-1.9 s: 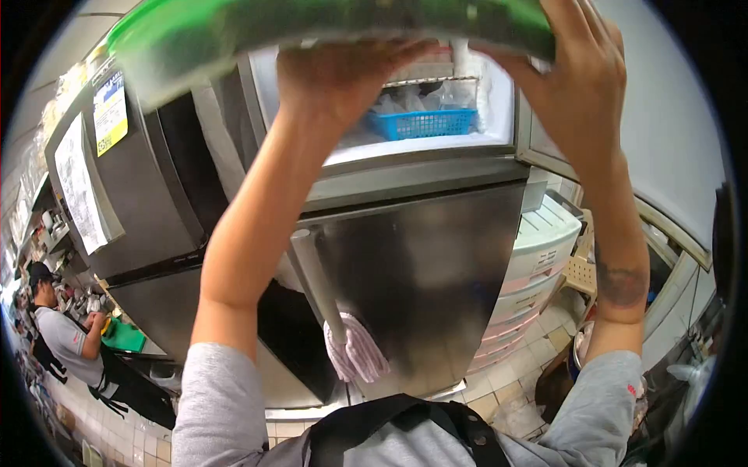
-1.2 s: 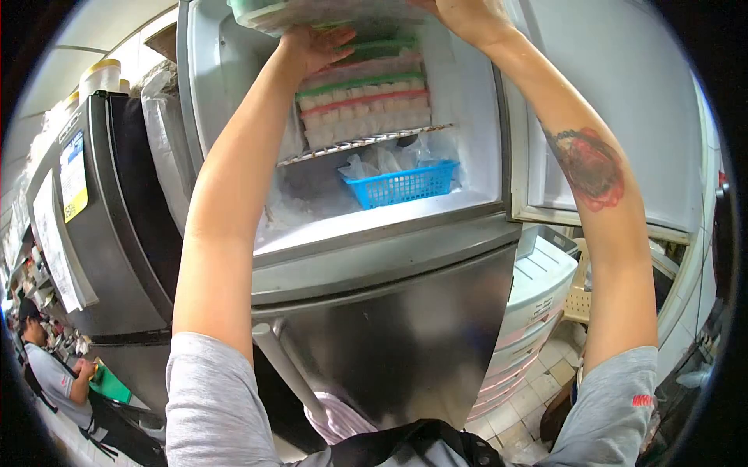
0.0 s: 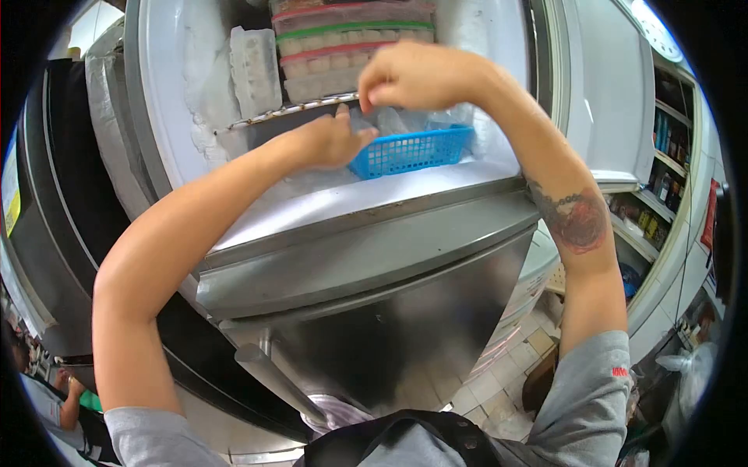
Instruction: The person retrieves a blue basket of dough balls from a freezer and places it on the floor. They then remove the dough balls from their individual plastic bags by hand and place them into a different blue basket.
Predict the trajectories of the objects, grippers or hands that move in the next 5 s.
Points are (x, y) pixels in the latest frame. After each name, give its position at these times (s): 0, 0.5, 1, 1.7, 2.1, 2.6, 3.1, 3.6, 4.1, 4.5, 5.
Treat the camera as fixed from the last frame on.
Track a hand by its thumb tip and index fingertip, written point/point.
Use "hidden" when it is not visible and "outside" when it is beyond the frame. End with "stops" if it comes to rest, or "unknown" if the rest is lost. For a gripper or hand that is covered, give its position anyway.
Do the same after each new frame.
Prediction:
blue plastic basket: (411, 149) (402, 149) (404, 153) (414, 156) (513, 205) (524, 331) (557, 332) (561, 293) (564, 329) (561, 312) (613, 342)
large plastic bag of dough balls: hidden hidden hidden (402, 110) (441, 125) (545, 216) (516, 156) (404, 98) (497, 138) (505, 188) (613, 269)
left hand: (371, 139)/(341, 118) (344, 114)/(342, 119) (374, 127)/(364, 118) (332, 140)/(307, 114) (377, 105)/(361, 101) (544, 216)/(496, 151) (495, 106)/(483, 106) (362, 25)/(363, 28) (477, 76)/(465, 84) (464, 135)/(428, 141) (452, 191)/(447, 189)
right hand: (385, 93)/(372, 92) (434, 122)/(446, 118) (402, 133)/(419, 133) (442, 125)/(482, 129) (653, 201)/(647, 198) (611, 379)/(637, 369) (611, 383)/(634, 371) (615, 361)/(635, 351) (601, 365)/(621, 350) (593, 351)/(610, 338) (612, 353)/(628, 343)

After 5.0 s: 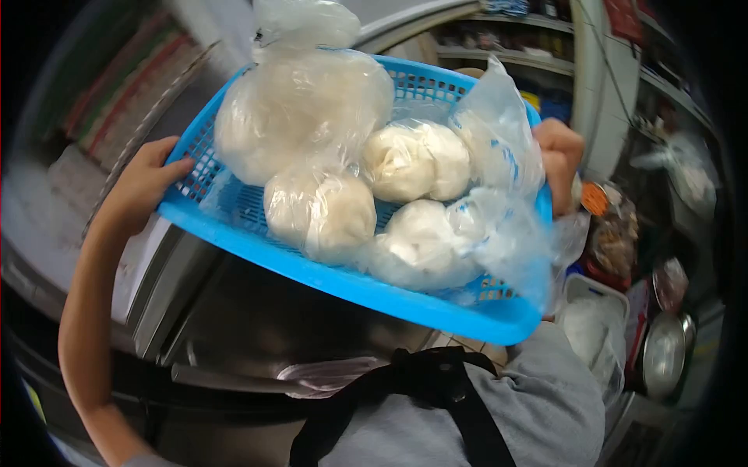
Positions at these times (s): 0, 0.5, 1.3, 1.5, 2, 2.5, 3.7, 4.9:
blue plastic basket: (362, 204) (547, 247) (566, 322) (583, 348) (561, 367) (572, 372) (575, 348) (575, 348)
large plastic bag of dough balls: (304, 111) (547, 174) (585, 311) (598, 339) (577, 343) (586, 354) (582, 333) (582, 333)
empty clear plastic bag: (517, 288) (517, 288) (517, 288) (517, 288) (517, 288) (517, 288) (489, 314) (431, 285)
left hand: (195, 163)/(202, 159) (443, 158)/(443, 155) (539, 277)/(537, 275) (505, 327)/(506, 321) (491, 315)/(490, 311) (516, 302)/(510, 302) (530, 298)/(534, 298) (409, 339)/(402, 324)
right hand: (491, 193)/(514, 168) (633, 320)/(632, 298) (569, 373)/(570, 363) (571, 387)/(572, 382) (553, 390)/(555, 390) (556, 379)/(553, 384) (533, 300)/(535, 284) (421, 324)/(414, 316)

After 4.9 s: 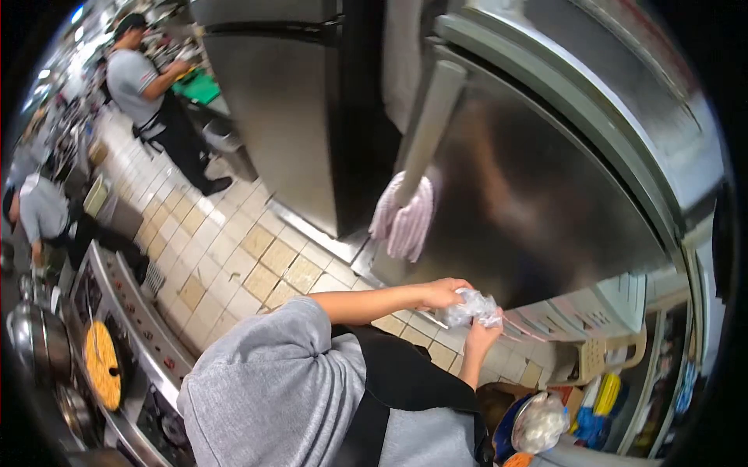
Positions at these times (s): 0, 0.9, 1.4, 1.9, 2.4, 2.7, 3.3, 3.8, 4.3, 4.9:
empty clear plastic bag: (473, 308) (350, 236) (255, 200) (219, 153) hidden hidden hidden hidden hidden hidden
left hand: (464, 307)/(473, 296) (312, 215)/(332, 239) (187, 220)/(182, 220) (201, 286)/(200, 297) (230, 263)/(240, 272) (223, 254)/(232, 262) (271, 267)/(281, 272) (314, 266)/(323, 266) (348, 271)/(354, 271) (527, 311)/(535, 301)
right hand: (473, 314)/(481, 308) (328, 242)/(324, 221) (226, 187)/(225, 182) (205, 147)/(200, 145) (221, 136)/(223, 135) (228, 140)/(230, 139) (212, 188)/(212, 188) (204, 242)/(205, 241) (228, 319)/(229, 321) (304, 403)/(304, 403)

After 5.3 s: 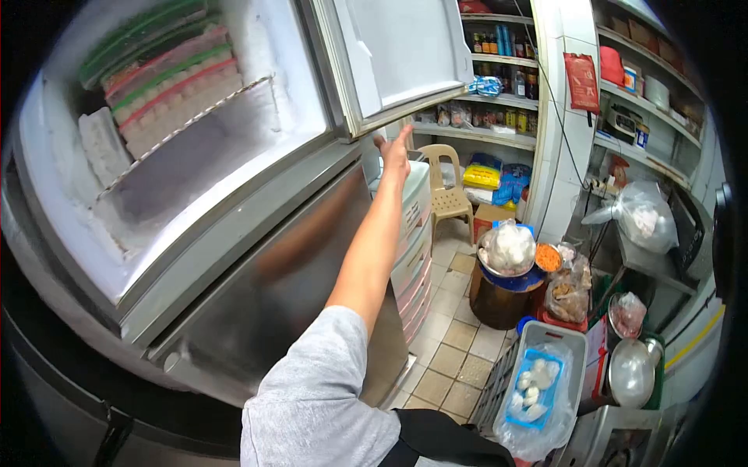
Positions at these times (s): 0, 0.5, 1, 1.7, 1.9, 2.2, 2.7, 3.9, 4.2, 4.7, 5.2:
freezer door: (397, 53) (408, 56) (483, 74) (464, 58) (465, 49) (367, 101) (267, 140) hidden hidden hidden hidden
left hand: (406, 128)/(393, 126) (407, 110)/(397, 108) (417, 123)/(429, 121) (390, 144)/(425, 127) (450, 162)/(468, 151) (524, 260)/(493, 186) (253, 264)/(236, 241) (475, 158)/(477, 153) (461, 223)/(462, 220) (523, 282)/(525, 285) (536, 357)/(534, 352)
right hand: (502, 440)/(503, 439) (513, 420)/(513, 417) (537, 398)/(536, 398) (522, 442)/(525, 435) (525, 443)/(527, 436) (527, 441)/(528, 435) (522, 418)/(521, 413) (532, 298)/(533, 299) (539, 334)/(539, 336) (525, 392)/(521, 399) (518, 420)/(510, 426)

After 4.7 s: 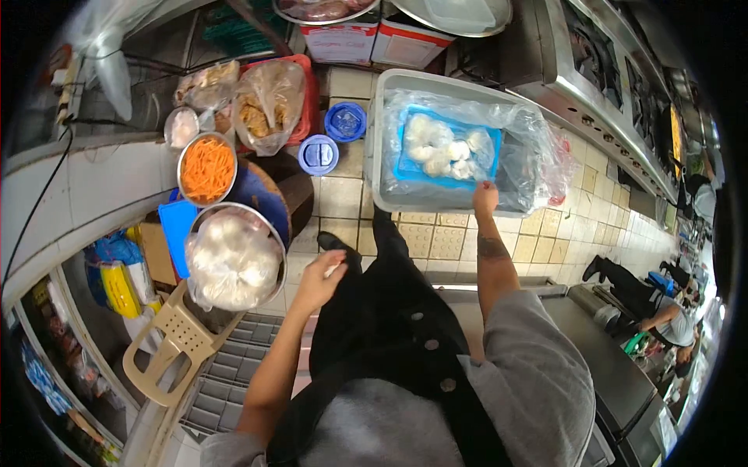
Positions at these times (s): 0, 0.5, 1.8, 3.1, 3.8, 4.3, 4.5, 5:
blue plastic basket: (448, 149) (448, 152) (215, 291) (122, 336) (130, 285) (146, 265) (153, 262) (164, 252)
large plastic bag of dough balls: (428, 135) (427, 138) (176, 296) (105, 339) (116, 282) (135, 267) (142, 264) (149, 260)
left hand: (344, 269)/(342, 255) (408, 160)/(390, 159) (172, 358)/(171, 349) (108, 359)/(110, 359) (112, 301)/(113, 302) (132, 286)/(134, 289) (139, 282)/(141, 285) (149, 282)/(148, 281)
right hand: (478, 180)/(483, 181) (489, 164)/(491, 170) (306, 267)/(335, 284) (141, 343)/(148, 342) (142, 302)/(145, 298) (158, 265)/(161, 258) (163, 261)/(166, 254) (147, 264)/(146, 257)

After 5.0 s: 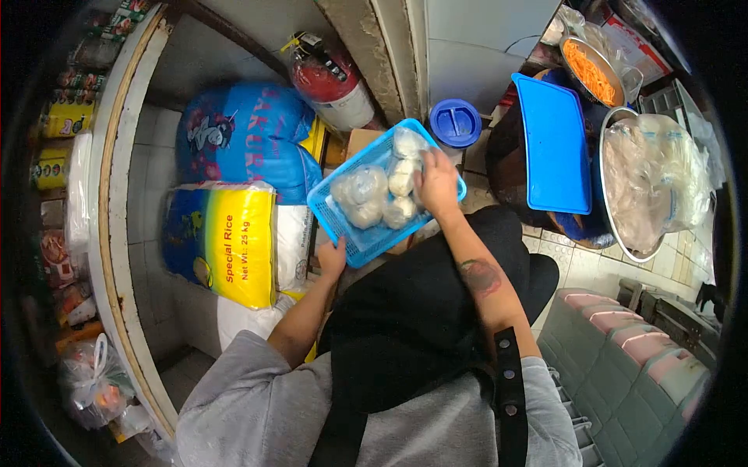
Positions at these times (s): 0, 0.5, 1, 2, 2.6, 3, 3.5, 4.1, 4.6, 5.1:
large plastic bag of dough balls: (359, 194) (364, 198) (352, 196) (356, 189) (360, 188) (362, 192) (339, 206) (338, 203) (310, 198) (301, 155)
left hand: (342, 236)/(333, 237) (361, 194)/(359, 186) (324, 177)/(322, 171) (347, 177)/(344, 165) (307, 205)/(306, 195) (349, 232)/(335, 196) (333, 189)/(327, 187) (303, 179)/(328, 176) (286, 186)/(290, 184) (264, 159)/(284, 140)
right hand: (418, 171)/(426, 155) (365, 195)/(368, 177) (363, 206)/(369, 174) (378, 191)/(383, 179) (395, 190)/(402, 190) (318, 213)/(335, 208) (340, 223)/(347, 196) (374, 221)/(383, 218) (328, 209)/(337, 205) (320, 209)/(320, 151)

